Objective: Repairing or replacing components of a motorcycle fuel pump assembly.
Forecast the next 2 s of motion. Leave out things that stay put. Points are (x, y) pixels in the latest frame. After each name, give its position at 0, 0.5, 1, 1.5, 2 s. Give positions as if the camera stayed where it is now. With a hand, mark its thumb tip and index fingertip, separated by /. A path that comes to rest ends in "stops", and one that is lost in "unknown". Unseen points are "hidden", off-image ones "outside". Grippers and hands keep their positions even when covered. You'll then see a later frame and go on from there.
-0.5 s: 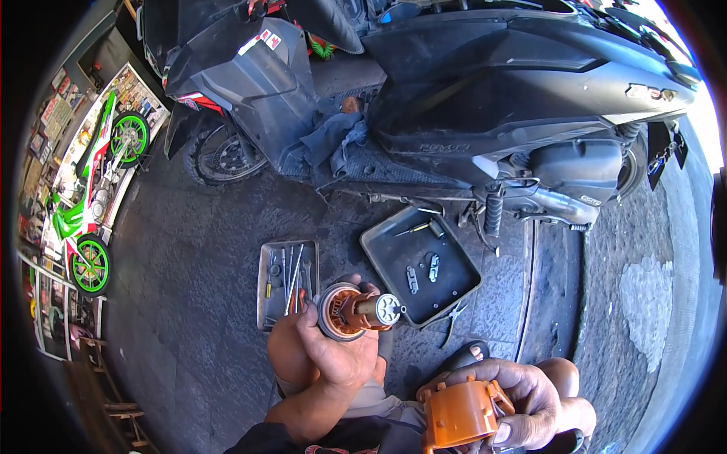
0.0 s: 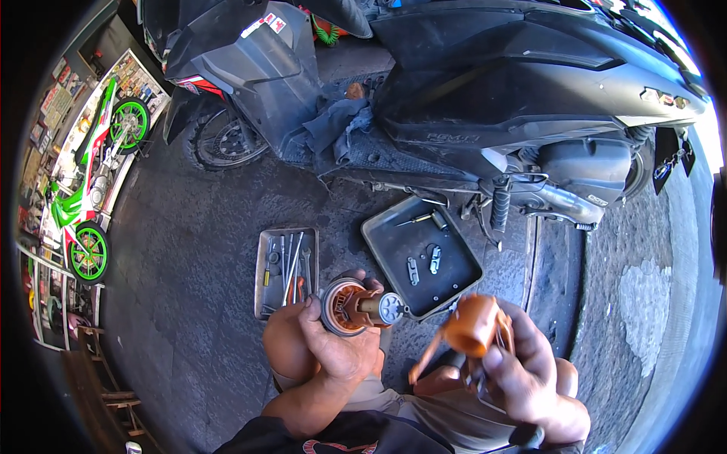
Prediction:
fuel pump body with metal motor: (359, 309) (358, 309) (395, 336) (414, 339) (398, 343)
orange plastic pump housing with float arm: (474, 326) (471, 295) (458, 287) (449, 300) (457, 322)
left hand: (308, 295)/(354, 274) (306, 305)/(346, 277) (400, 391)/(344, 324) (436, 369)/(408, 369) (401, 387)/(366, 331)
right hand: (488, 355)/(478, 300) (489, 313)/(477, 282) (471, 315)/(478, 270) (465, 330)/(469, 281) (435, 353)/(467, 282)

